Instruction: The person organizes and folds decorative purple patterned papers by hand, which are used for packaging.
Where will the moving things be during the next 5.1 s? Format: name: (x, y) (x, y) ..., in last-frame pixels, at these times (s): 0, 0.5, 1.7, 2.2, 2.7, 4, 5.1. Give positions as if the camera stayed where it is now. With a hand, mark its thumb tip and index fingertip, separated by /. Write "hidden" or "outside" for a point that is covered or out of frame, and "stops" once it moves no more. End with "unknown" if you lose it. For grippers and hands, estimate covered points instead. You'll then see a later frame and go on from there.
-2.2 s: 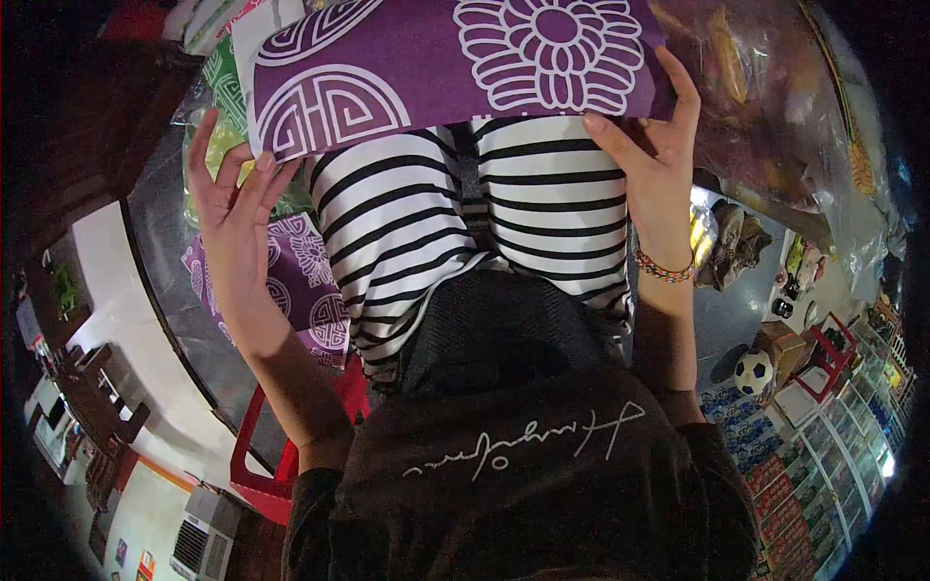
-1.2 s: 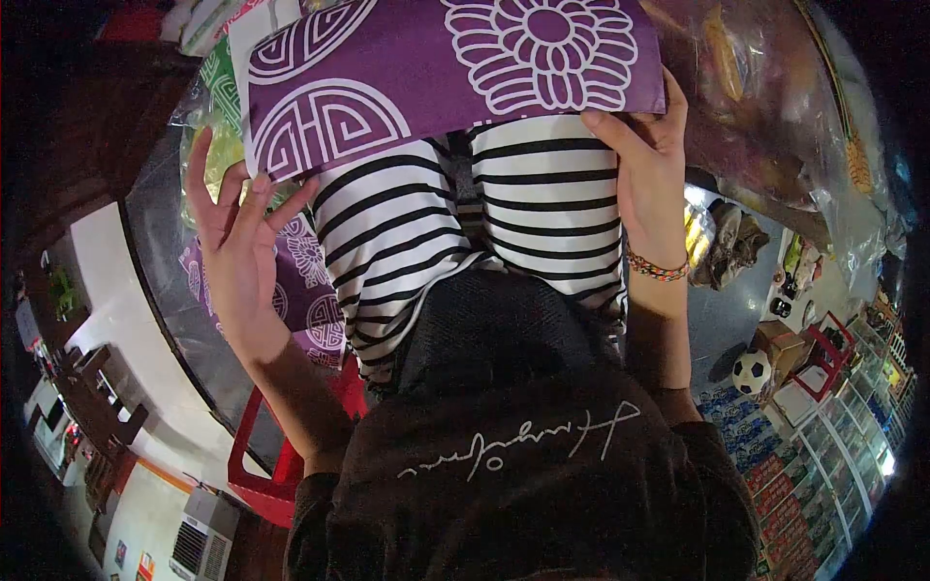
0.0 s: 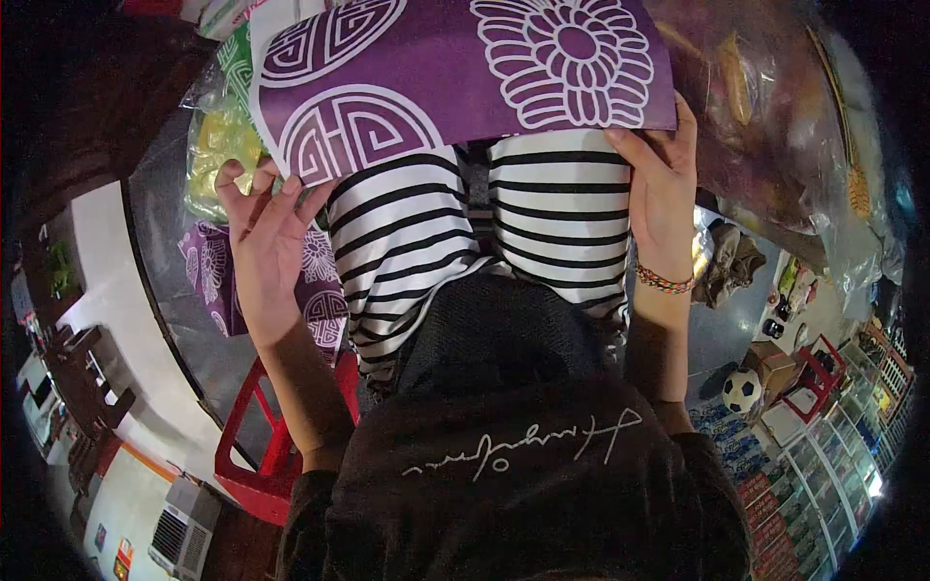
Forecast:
purple paper sheet with white patterns: (448, 51) (439, 64) (455, 49) (513, 64) (520, 64) (684, 39) (478, 87)
left hand: (287, 189)/(248, 154) (304, 179)/(256, 156) (512, 287)/(516, 270) outside outside unknown
right hand: (614, 131)/(658, 88) (612, 133)/(655, 88) (555, 168)/(579, 126) (646, 126)/(619, 83) (658, 126)/(646, 79) unknown

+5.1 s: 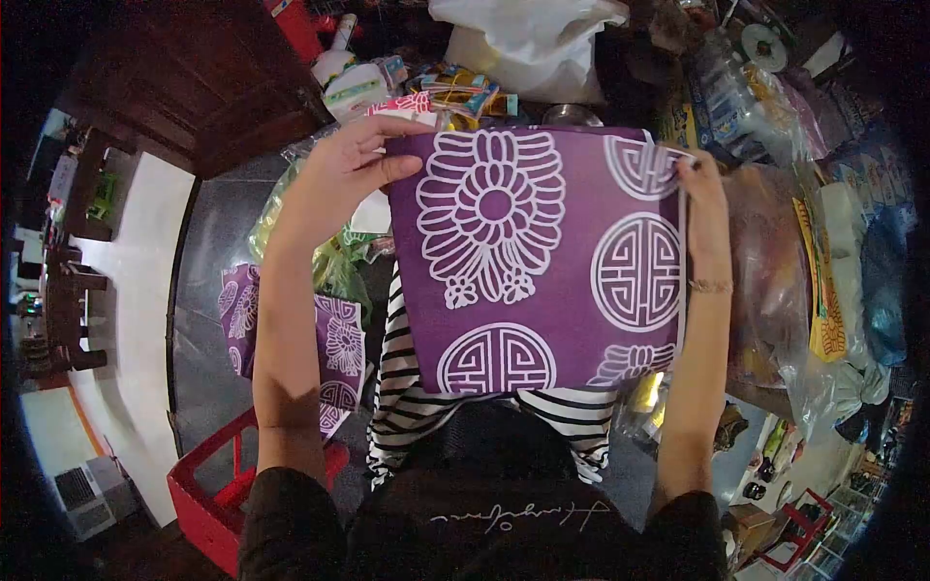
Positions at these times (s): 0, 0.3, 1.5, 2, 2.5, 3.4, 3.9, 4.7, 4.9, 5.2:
purple paper sheet with white patterns: (541, 261) (532, 266) (590, 242) (600, 259) (589, 274) (574, 292) (566, 276) (532, 246) (534, 247) (528, 253)
left hand: (417, 168)/(425, 129) (404, 184)/(410, 159) (564, 163)/(598, 144) (569, 167)/(606, 153) (605, 183)/(626, 158) (617, 191)/(652, 181) (585, 172)/(596, 121) (567, 300)/(571, 273) (568, 285)/(576, 261) (556, 284)/(568, 262)
right hand: (683, 163)/(677, 156) (642, 142)/(632, 142) (727, 205)/(739, 197) (738, 219)/(754, 212) (733, 231)/(757, 217) (763, 230)/(757, 220) (741, 170)/(733, 164) (600, 256)/(601, 264) (608, 253)/(606, 259) (603, 260)/(605, 261)

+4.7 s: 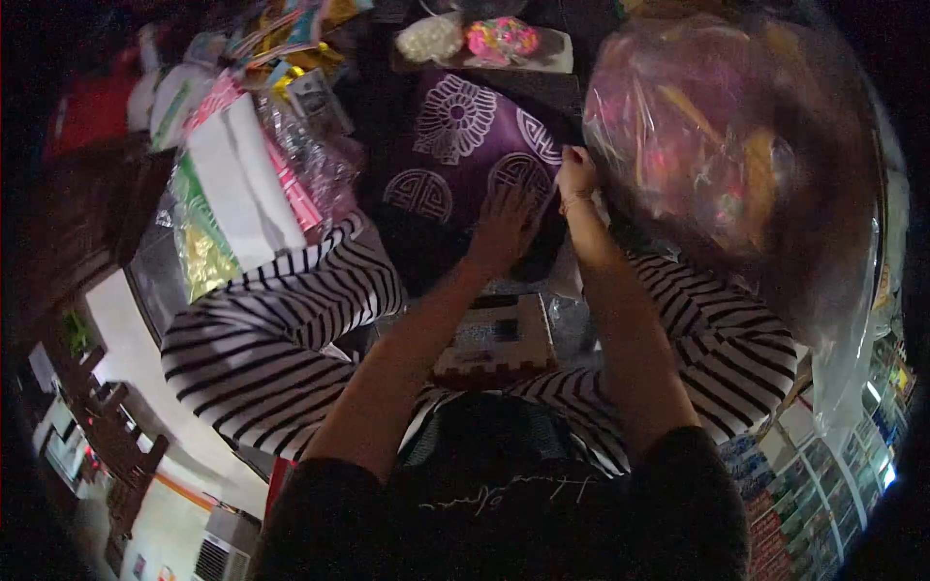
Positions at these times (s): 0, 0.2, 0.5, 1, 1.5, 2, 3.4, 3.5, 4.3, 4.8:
left hand: (533, 226)/(529, 188) (531, 199)/(533, 165) (516, 199)/(523, 168) (523, 153)/(524, 130) (523, 125)/(521, 108) (508, 122)/(510, 105) (530, 157)/(540, 130) (532, 156)/(540, 129) (536, 175)/(551, 152) (519, 142)/(531, 117)

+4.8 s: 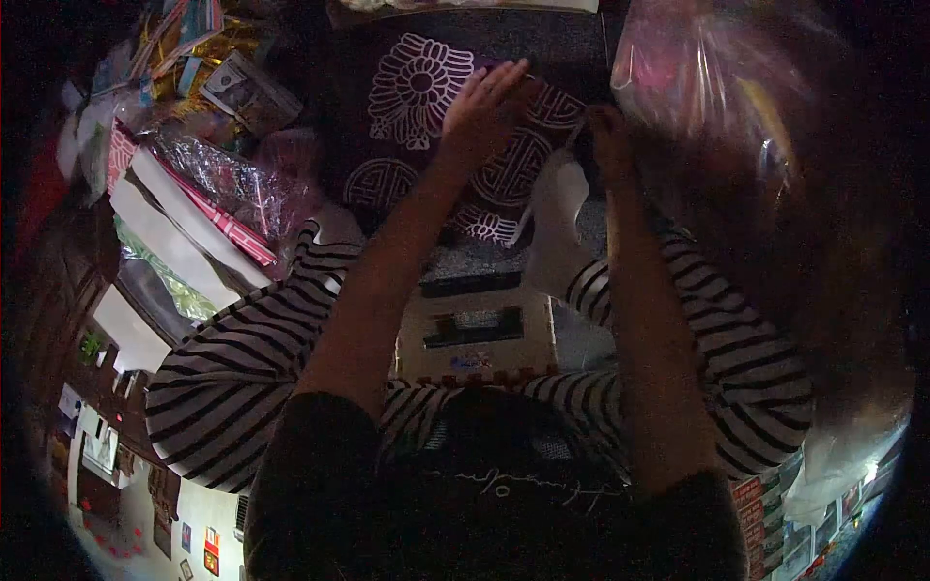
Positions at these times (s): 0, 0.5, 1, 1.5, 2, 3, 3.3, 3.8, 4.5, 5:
left hand: (518, 108)/(534, 76) (446, 80)/(461, 48) (394, 64)/(398, 30) (368, 100)/(356, 69) (530, 139)/(540, 99) (564, 143)/(581, 111) (440, 66)/(451, 37) (413, 55)/(410, 22) (370, 104)/(353, 73) (371, 185)/(346, 161)
right hand: (586, 111)/(585, 110) (590, 110)/(585, 109) (586, 109)/(587, 107) (583, 107)/(584, 106) (587, 106)/(586, 108) (588, 106)/(586, 108) (584, 107)/(585, 105) (584, 104)/(592, 99) (434, 97)/(421, 59) (443, 95)/(436, 52)

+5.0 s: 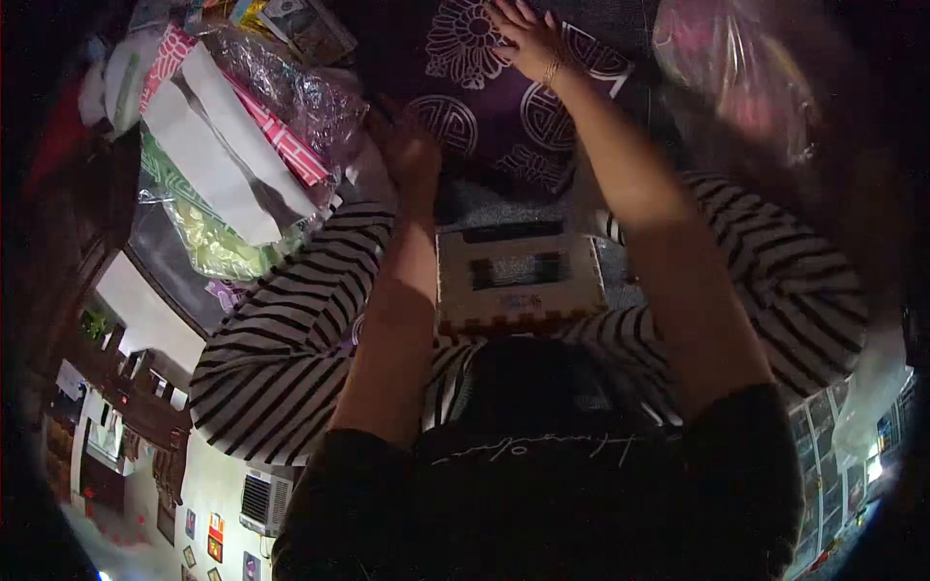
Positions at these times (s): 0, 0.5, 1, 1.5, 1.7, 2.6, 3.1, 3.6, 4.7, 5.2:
purple paper sheet with white patterns: (500, 102) (499, 97) (498, 94) (537, 99) (616, 212) hidden (574, 532) (536, 484) (556, 478) (560, 483)
left hand: (419, 125)/(396, 99) (446, 151)/(415, 132) (479, 165)/(476, 153) (463, 148)/(462, 140) (411, 219)/(405, 187) unknown
right hand: (499, 41)/(493, 3) (579, 44)/(600, 24) (575, 56)/(579, 37) (655, 91)/(647, 35) (779, 288)/(798, 216) (769, 567)/(817, 557) (706, 481)/(726, 470) (720, 435)/(718, 462) (688, 445)/(669, 444) (695, 447)/(700, 434)

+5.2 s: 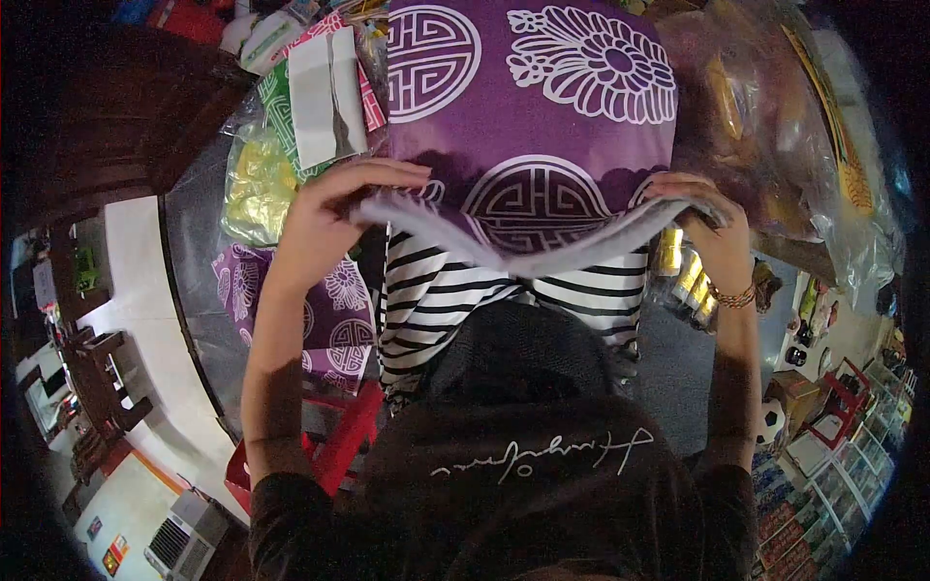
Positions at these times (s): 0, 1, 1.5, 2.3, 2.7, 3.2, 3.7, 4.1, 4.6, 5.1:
purple paper sheet with white patterns: (532, 128) (509, 97) (521, 94) (536, 118) (533, 108) (527, 108) (514, 103) (481, 109) (480, 118) (474, 124)
left hand: (389, 206)/(416, 179) (384, 166)/(393, 168) (381, 177)/(386, 176) (373, 204)/(373, 201) (377, 219)/(366, 213) (363, 221)/(366, 207) (362, 220)/(361, 211) (371, 228)/(374, 216) (375, 214)/(381, 223) (385, 215)/(374, 221)
right hand: (670, 212)/(659, 185) (676, 178)/(678, 196) (664, 181)/(670, 179) (645, 176)/(666, 179) (641, 176)/(670, 177) (632, 174)/(660, 170) (630, 168)/(643, 161) (637, 166)/(650, 154) (648, 170)/(656, 160) (638, 174)/(644, 164)

